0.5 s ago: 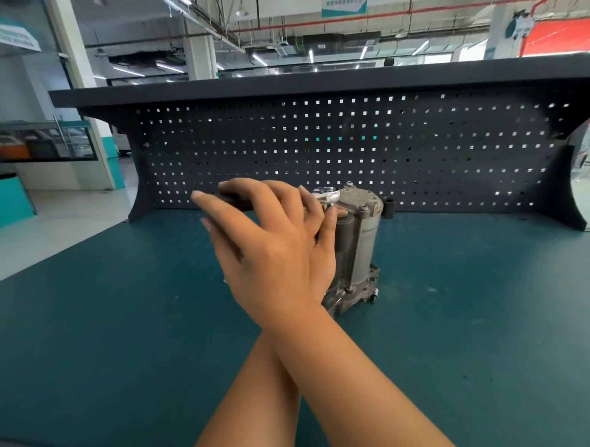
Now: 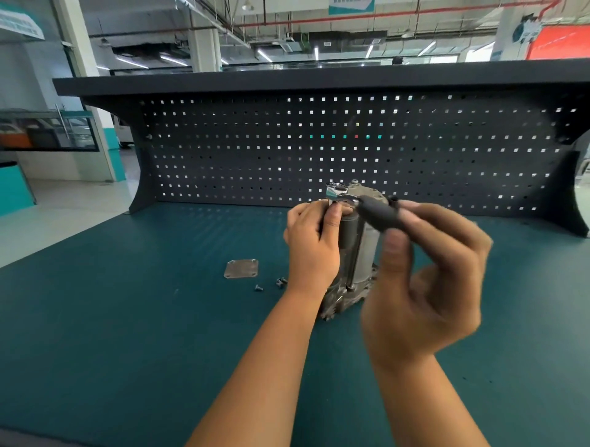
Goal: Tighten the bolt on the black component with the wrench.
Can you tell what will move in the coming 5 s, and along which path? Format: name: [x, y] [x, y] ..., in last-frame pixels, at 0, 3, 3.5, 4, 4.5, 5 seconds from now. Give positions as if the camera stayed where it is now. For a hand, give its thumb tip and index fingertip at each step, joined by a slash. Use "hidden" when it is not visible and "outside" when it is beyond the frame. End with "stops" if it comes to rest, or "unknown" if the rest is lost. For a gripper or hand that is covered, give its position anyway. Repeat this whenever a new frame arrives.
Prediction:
ratchet wrench with black handle: [369, 208] hidden [382, 176] [341, 176] [400, 204] [294, 193]
left hand: [333, 202]/[348, 202] [324, 205]/[332, 209] [334, 199]/[358, 207] [331, 198]/[348, 207] [333, 199]/[346, 207] unknown

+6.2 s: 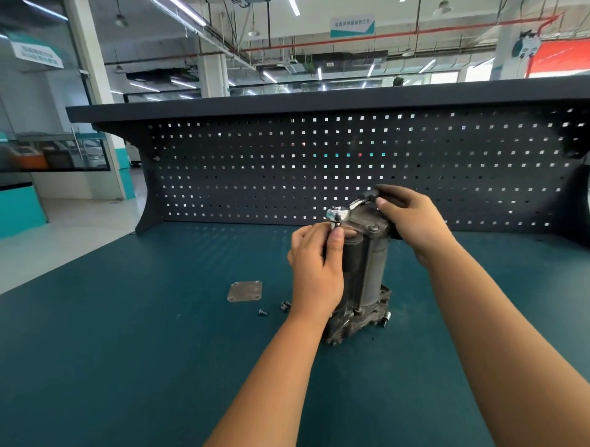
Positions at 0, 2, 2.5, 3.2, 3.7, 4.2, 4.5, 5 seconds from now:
ratchet wrench with black handle: [360, 203] [377, 250] [383, 206] [378, 205] [389, 212] [396, 204] stops
left hand: [339, 223]/[356, 229] [339, 228]/[353, 233] [335, 228]/[359, 233] [326, 224]/[353, 231] [327, 222]/[354, 230] [336, 223]/[362, 230] [340, 225]/[363, 230] [345, 227]/[363, 228]
right hand: [375, 198]/[372, 187] [395, 276]/[395, 270] [427, 210]/[432, 186] [398, 198]/[407, 191] [424, 211]/[436, 204] [429, 199]/[444, 192] [430, 205]/[446, 200] [429, 206]/[448, 200]

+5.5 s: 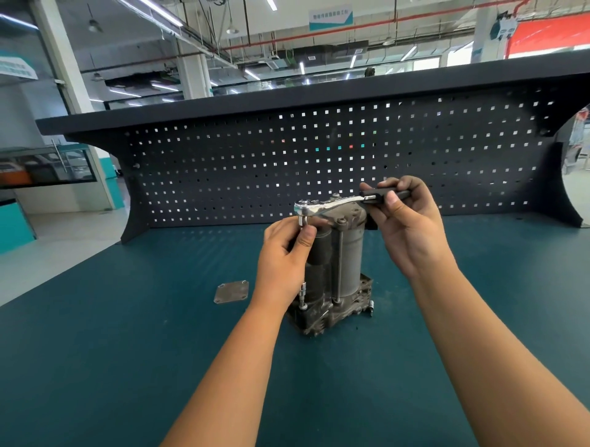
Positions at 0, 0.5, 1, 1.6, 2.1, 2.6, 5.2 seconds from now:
ratchet wrench with black handle: [354, 199] [345, 193] [346, 191] [352, 196] [354, 197] [352, 198] [333, 221]
left hand: [313, 222]/[326, 220] [307, 217]/[327, 221] [317, 228]/[329, 225] [308, 221]/[321, 234] [313, 226]/[321, 236] [313, 226]/[318, 243] [306, 214]/[330, 221]
right hand: [383, 194]/[397, 190] [379, 186]/[394, 180] [377, 180]/[392, 172] [391, 193]/[410, 190] [392, 190]/[408, 186] [388, 194]/[404, 190] [397, 218]/[375, 206]

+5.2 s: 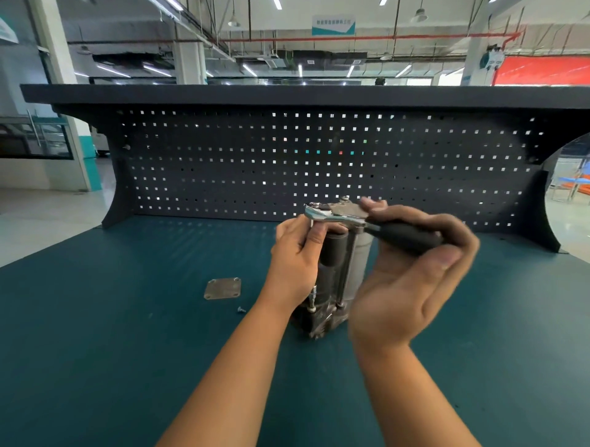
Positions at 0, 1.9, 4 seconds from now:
ratchet wrench with black handle: [369, 226] [351, 239] [384, 227]
left hand: [323, 216]/[346, 226] [323, 217]/[331, 226] [328, 221]/[339, 230]
right hand: [441, 229]/[415, 215] [376, 265]/[346, 242] [440, 241]/[434, 222]

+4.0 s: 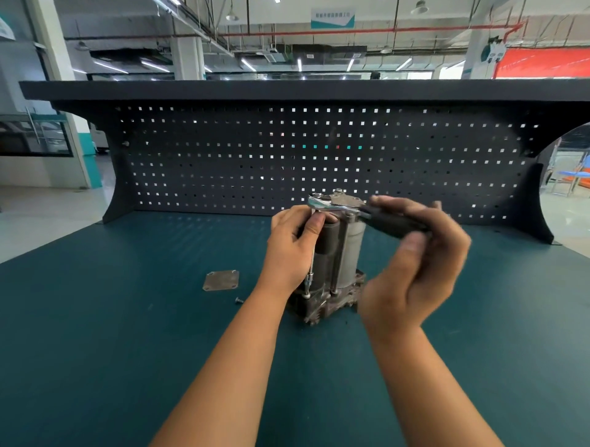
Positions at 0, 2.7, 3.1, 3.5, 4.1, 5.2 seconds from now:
ratchet wrench with black handle: [367, 214] [342, 190] [375, 210] [282, 215] [349, 222] [384, 216]
right hand: [419, 226]/[411, 207] [370, 178]/[362, 173] [417, 217]/[435, 208] [242, 224]/[248, 216] [357, 238]/[356, 219] [431, 227]/[438, 215]

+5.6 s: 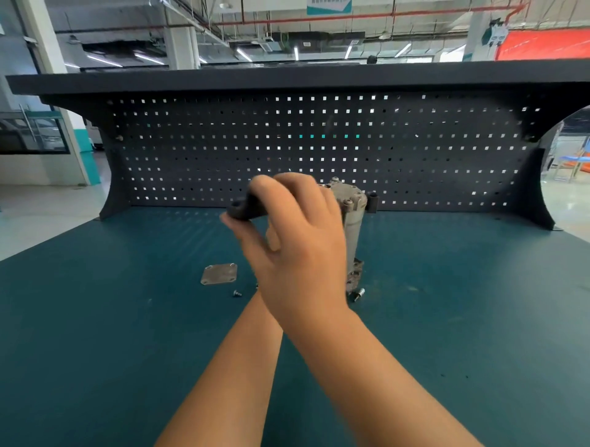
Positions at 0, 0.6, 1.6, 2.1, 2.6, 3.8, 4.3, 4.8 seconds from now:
ratchet wrench with black handle: [272, 201] [349, 203] [378, 196] [275, 205] [339, 209] [371, 203] [271, 204] [367, 207]
right hand: [237, 202]/[250, 194] [372, 220]/[359, 200] [425, 207]/[435, 197] [223, 213]/[237, 205] [349, 224]/[341, 207] [420, 222]/[444, 211] [230, 205]/[239, 214] [412, 220]/[413, 211]

